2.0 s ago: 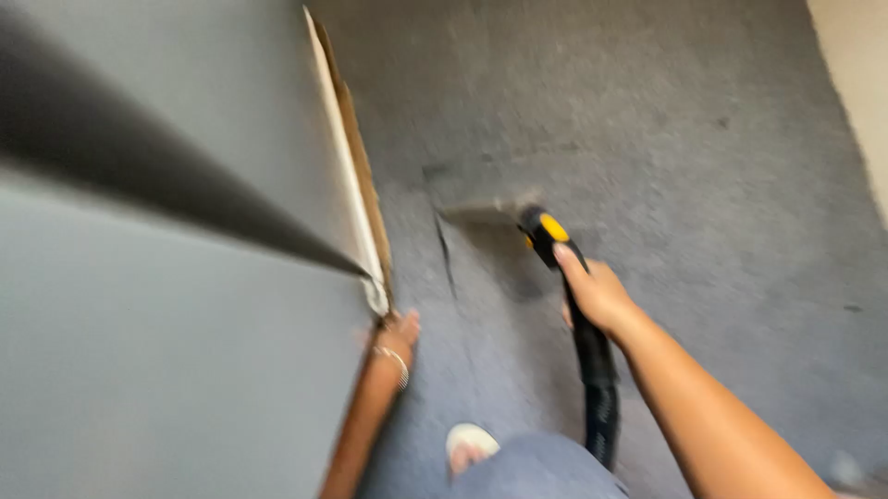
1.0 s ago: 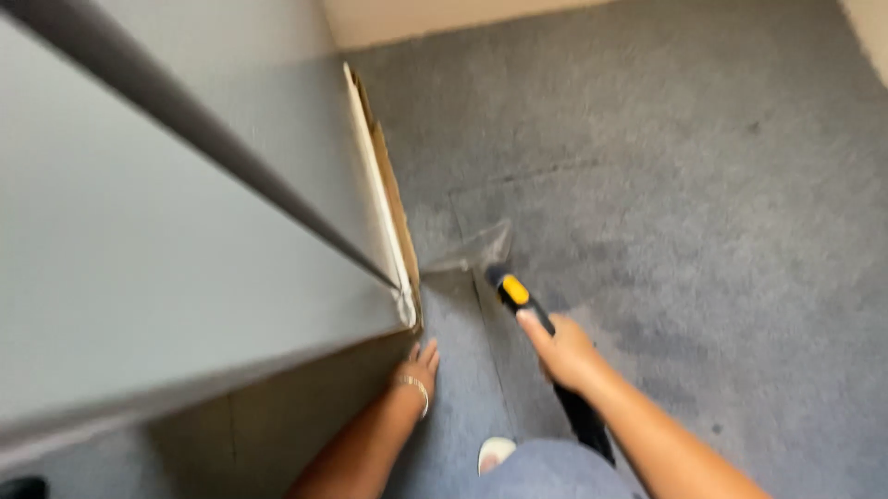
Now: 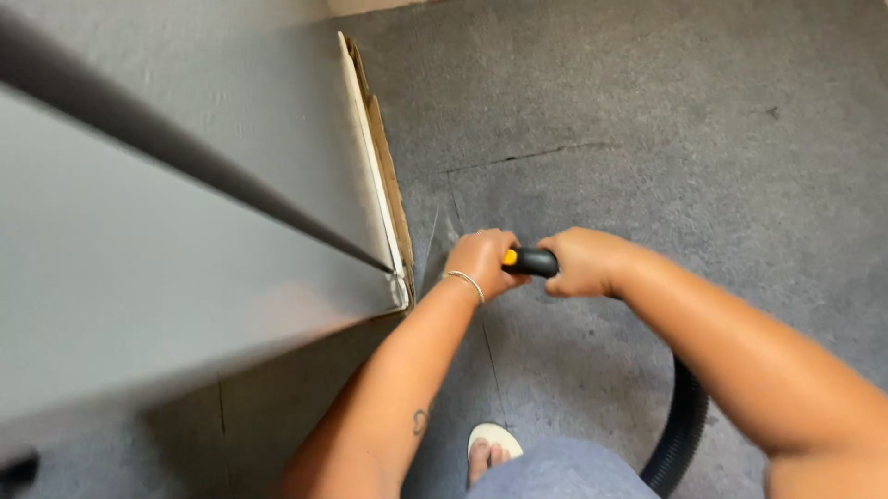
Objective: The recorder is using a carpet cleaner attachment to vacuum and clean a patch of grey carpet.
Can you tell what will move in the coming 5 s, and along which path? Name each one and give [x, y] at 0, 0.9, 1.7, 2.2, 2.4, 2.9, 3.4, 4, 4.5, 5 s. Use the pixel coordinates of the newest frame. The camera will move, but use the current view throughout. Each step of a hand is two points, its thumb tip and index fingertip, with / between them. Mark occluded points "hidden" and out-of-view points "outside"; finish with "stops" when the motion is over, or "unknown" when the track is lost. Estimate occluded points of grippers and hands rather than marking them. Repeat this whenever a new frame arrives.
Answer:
black and yellow carpet cleaner attachment with clear nozzle and hose: [522, 261] [496, 191] [489, 174] [479, 223] [535, 293] [580, 339] [623, 365] [558, 241] [578, 238] [567, 227]
left hand: [525, 278]/[519, 252] [504, 209]/[494, 191] [360, 370]/[362, 366] [336, 407]/[360, 366] [325, 425]/[360, 378] [324, 437]/[354, 372] [343, 436]/[357, 375] [347, 428]/[364, 382] unknown
right hand: [550, 292]/[548, 278] [530, 196]/[534, 183] [539, 186]/[525, 178] [525, 244]/[520, 232] [566, 325]/[570, 312] [589, 359]/[607, 371] [617, 385]/[639, 396] [554, 264]/[564, 275] [583, 266]/[573, 288] [575, 256]/[566, 271]

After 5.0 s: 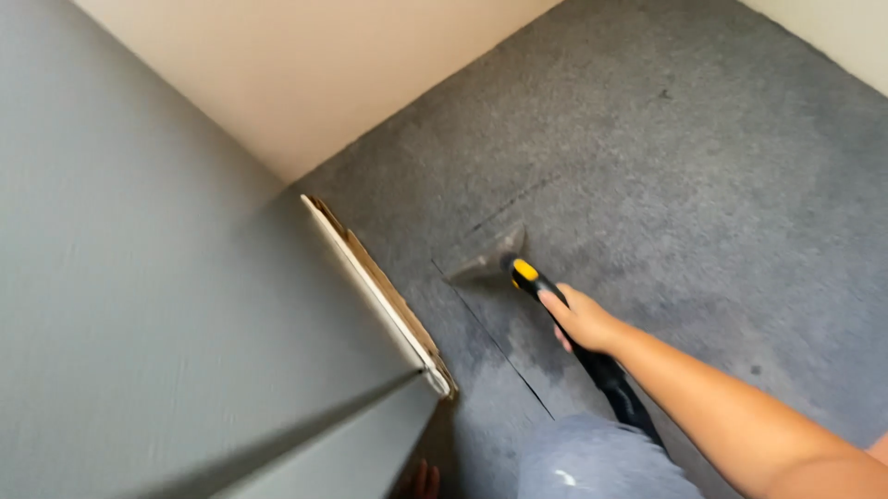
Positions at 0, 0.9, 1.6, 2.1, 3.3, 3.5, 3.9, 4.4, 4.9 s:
black and yellow carpet cleaner attachment with clear nozzle and hose: [527, 276] [620, 392] [594, 331] [528, 271] [659, 435] [659, 432] [576, 349] [596, 363] [648, 430]
right hand: [542, 297]/[546, 307] [647, 406]/[671, 451] [609, 335]/[630, 381] [536, 272]/[553, 303] [686, 462]/outside [683, 456]/[696, 493] [599, 360]/[622, 397] [613, 368]/[627, 400] [671, 447]/[691, 491]

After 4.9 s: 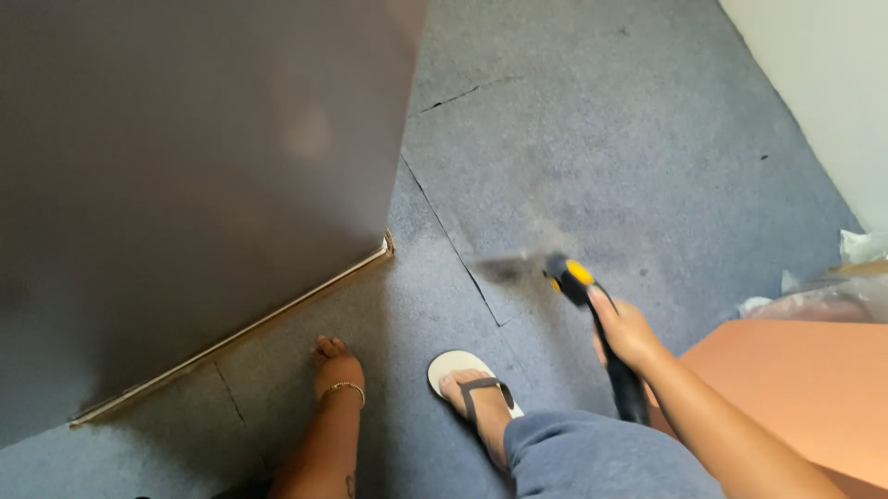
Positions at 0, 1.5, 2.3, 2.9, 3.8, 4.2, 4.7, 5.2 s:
black and yellow carpet cleaner attachment with clear nozzle and hose: [574, 280] [606, 274] [583, 154] [584, 163] [603, 192] [617, 226] [628, 270] [640, 316]
left hand: [341, 358]/[325, 338] [347, 348]/[321, 331] [341, 374]/[333, 329] [340, 373]/[336, 329] [338, 377]/[335, 327] [340, 372]/[335, 327] [340, 377]/[333, 329] [354, 369]/[324, 328]
right hand: [591, 291]/[593, 328] [626, 287]/[621, 335] [594, 148]/[593, 192] [600, 155]/[599, 199] [619, 187]/[622, 229] [636, 226]/[636, 267] [647, 274]/[647, 317] [659, 333]/[655, 370]

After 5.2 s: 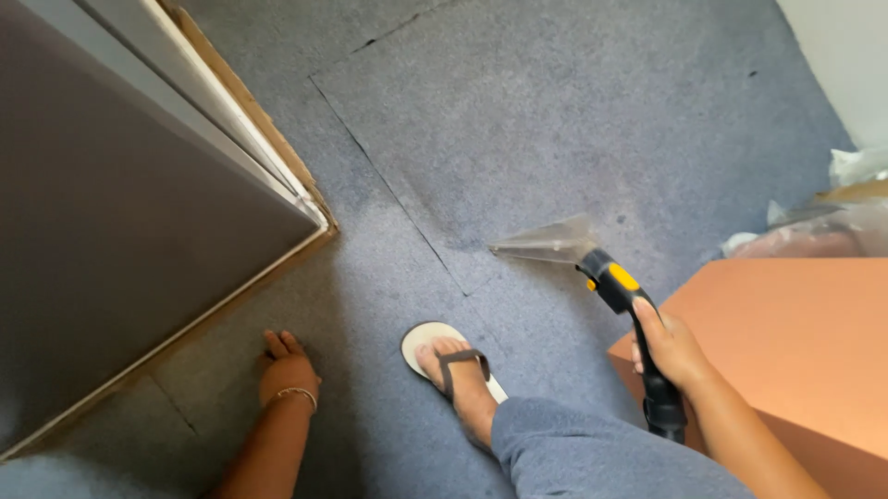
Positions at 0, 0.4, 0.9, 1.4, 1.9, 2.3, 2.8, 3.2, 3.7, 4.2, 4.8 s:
black and yellow carpet cleaner attachment with clear nozzle and hose: [616, 284] [569, 173] [505, 33] [511, 59] [511, 41] [527, 68] [551, 112] [567, 153] [597, 213] [616, 278] [488, 109]
right hand: [637, 302]/[634, 340] [587, 181]/[587, 231] [512, 15]/[522, 67] [538, 79]/[521, 113] [534, 48]/[526, 104] [554, 67]/[550, 123] [580, 116]/[574, 167] [600, 166]/[589, 211] [631, 240]/[615, 278] [650, 323]/[633, 345] [516, 125]/[520, 167]

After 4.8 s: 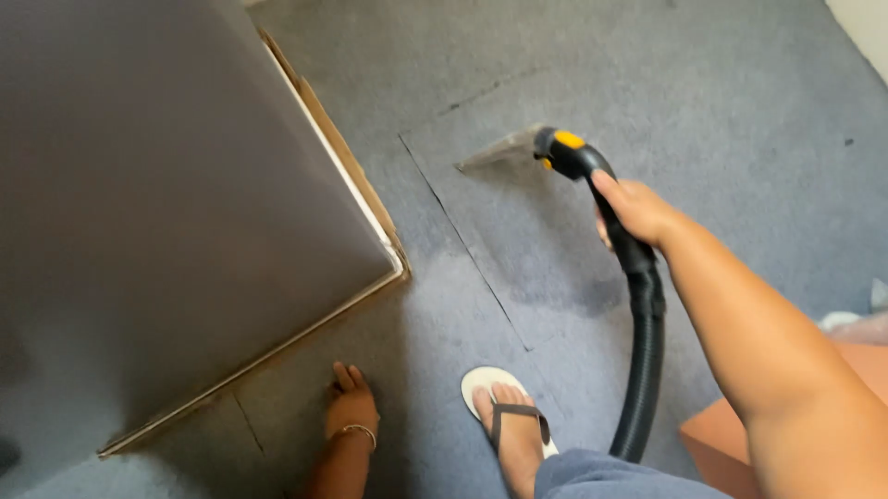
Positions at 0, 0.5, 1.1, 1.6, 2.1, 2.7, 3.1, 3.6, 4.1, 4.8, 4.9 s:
black and yellow carpet cleaner attachment with clear nozzle and hose: [569, 154] [527, 100] [544, 123] [566, 154] [588, 187] [633, 263] [612, 275] [521, 169] [479, 117] [559, 227] [566, 241]
left hand: [368, 401]/[349, 357] [347, 393]/[341, 354] [346, 395]/[340, 351] [344, 402]/[341, 352] [366, 401]/[344, 351] stops
right hand: [598, 171]/[599, 213] [544, 105]/[551, 152] [566, 134]/[572, 179] [591, 167]/[596, 210] [619, 208]/[623, 251] [666, 299]/[665, 337] [645, 322]/[636, 351] [542, 196]/[548, 243] [499, 138]/[507, 188] [584, 257]/[594, 300] [594, 275]/[603, 317]

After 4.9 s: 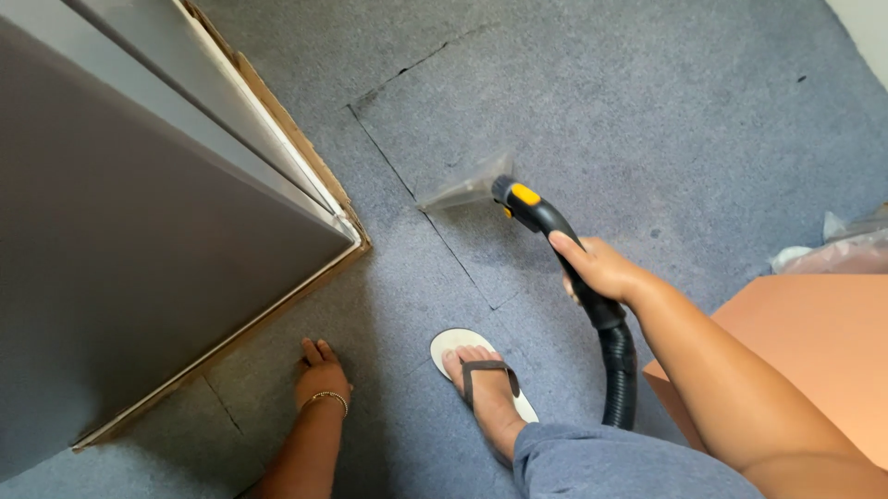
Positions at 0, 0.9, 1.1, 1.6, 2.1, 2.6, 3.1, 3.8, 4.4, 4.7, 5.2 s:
black and yellow carpet cleaner attachment with clear nozzle and hose: [526, 204] [477, 191] [446, 168] [381, 98] [406, 139] [466, 216] [505, 262] [453, 208] [537, 249] [487, 174] [554, 235]
right hand: [554, 235]/[567, 276] [502, 227]/[517, 261] [463, 198]/[478, 234] [394, 120]/[419, 165] [425, 171]/[449, 213] [491, 249]/[510, 284] [530, 299]/[541, 329] [479, 244]/[496, 275] [563, 286]/[573, 329] [510, 210]/[520, 253] [591, 258]/[592, 306]

